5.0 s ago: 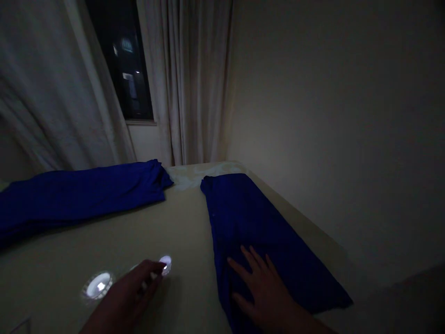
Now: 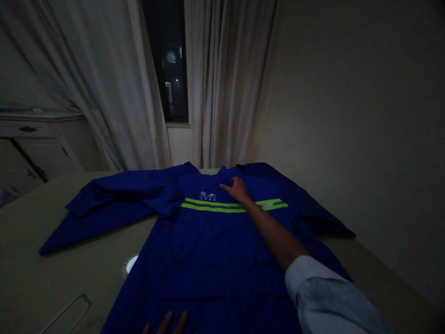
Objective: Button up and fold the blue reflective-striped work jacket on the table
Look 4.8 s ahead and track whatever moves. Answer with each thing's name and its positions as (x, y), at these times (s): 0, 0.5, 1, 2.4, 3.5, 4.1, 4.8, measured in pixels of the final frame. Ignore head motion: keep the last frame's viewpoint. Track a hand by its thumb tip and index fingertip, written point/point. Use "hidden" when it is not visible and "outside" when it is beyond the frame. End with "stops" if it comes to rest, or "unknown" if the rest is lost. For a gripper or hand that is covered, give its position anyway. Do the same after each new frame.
blue work jacket with reflective stripes: (219, 249) (222, 251) (226, 252) (232, 253) (229, 258) stops
right hand: (223, 183)/(230, 179) (238, 183)/(236, 187) (225, 206)/(227, 201) (239, 228)/(241, 225) (240, 226)/(239, 223) stops

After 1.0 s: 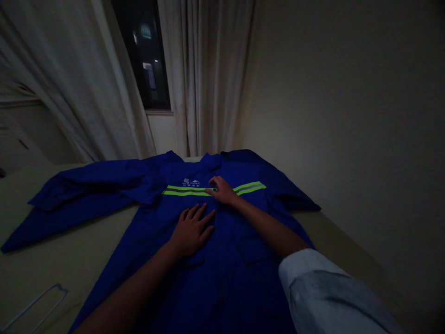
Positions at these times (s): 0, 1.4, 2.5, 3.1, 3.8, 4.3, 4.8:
left hand: (211, 227)/(214, 213) (217, 204)/(220, 205) (217, 203)/(218, 204) (217, 204)/(219, 204) (212, 204)/(219, 202) (217, 205)/(219, 203) (218, 203)/(222, 203)
right hand: (207, 191)/(209, 186) (220, 209)/(222, 207) (220, 208)/(220, 206) (221, 206)/(220, 206) stops

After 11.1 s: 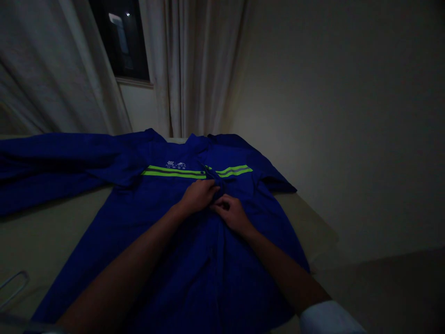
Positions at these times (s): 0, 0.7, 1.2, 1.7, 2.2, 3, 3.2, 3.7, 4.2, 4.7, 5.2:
blue work jacket with reflective stripes: (201, 214) (200, 223) (197, 226) (195, 228) stops
left hand: (217, 187)/(214, 194) (221, 203)/(204, 214) (222, 233)/(201, 245) (221, 232)/(212, 242) (220, 230)/(213, 240) (220, 234)/(207, 238) (219, 238)/(207, 241) (219, 235)/(208, 239) (218, 239)/(206, 239) (218, 233)/(207, 237) (220, 227)/(210, 230)
right hand: (209, 204)/(214, 207) (212, 249)/(216, 239) (208, 271)/(210, 267) (216, 250)/(216, 255) (214, 253)/(215, 256) (210, 252)/(217, 252) (213, 250)/(216, 252) (213, 251)/(215, 252) (212, 247)/(218, 249) (211, 249)/(213, 252) (213, 248)/(214, 252)

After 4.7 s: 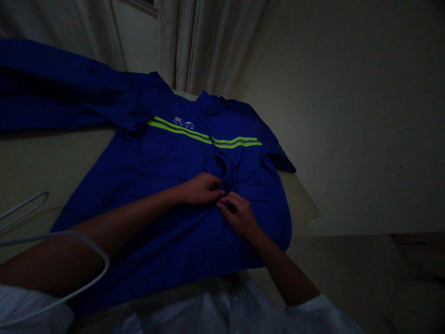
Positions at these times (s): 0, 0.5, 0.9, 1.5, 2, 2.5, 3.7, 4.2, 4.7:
blue work jacket with reflective stripes: (200, 185) (201, 186) (201, 184) (202, 183) (208, 186) (217, 200) (207, 190) (207, 184) (204, 180)
left hand: (224, 193)/(214, 194) (228, 188)/(217, 189) (230, 185)/(217, 189) (224, 199)/(232, 195) (214, 176)/(216, 162) (197, 175)/(189, 157) (212, 210)/(217, 208) (212, 208)/(221, 198) (211, 209)/(219, 207)
right hand: (217, 204)/(218, 207) (219, 203)/(219, 207) (219, 202)/(223, 206) (236, 195)/(242, 181) (230, 275)/(221, 224) (252, 239)/(244, 218) (228, 212)/(229, 207) (230, 201)/(228, 198) (224, 208)/(221, 208)

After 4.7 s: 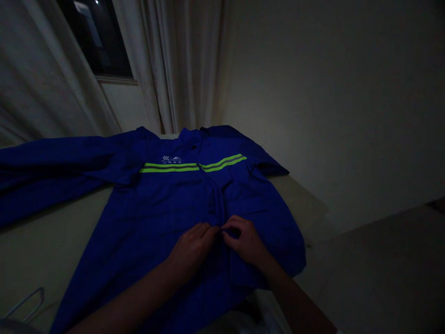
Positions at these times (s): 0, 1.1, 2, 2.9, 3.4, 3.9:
left hand: (212, 237)/(219, 233) (211, 239)/(210, 243) (208, 236)/(211, 241) (220, 250)/(215, 256) (217, 257)/(217, 258) (205, 206)/(206, 206)
right hand: (222, 232)/(219, 233) (220, 235)/(219, 237) (220, 232)/(219, 232) (215, 231)/(220, 233) (211, 218)/(213, 217) (212, 203)/(215, 205)

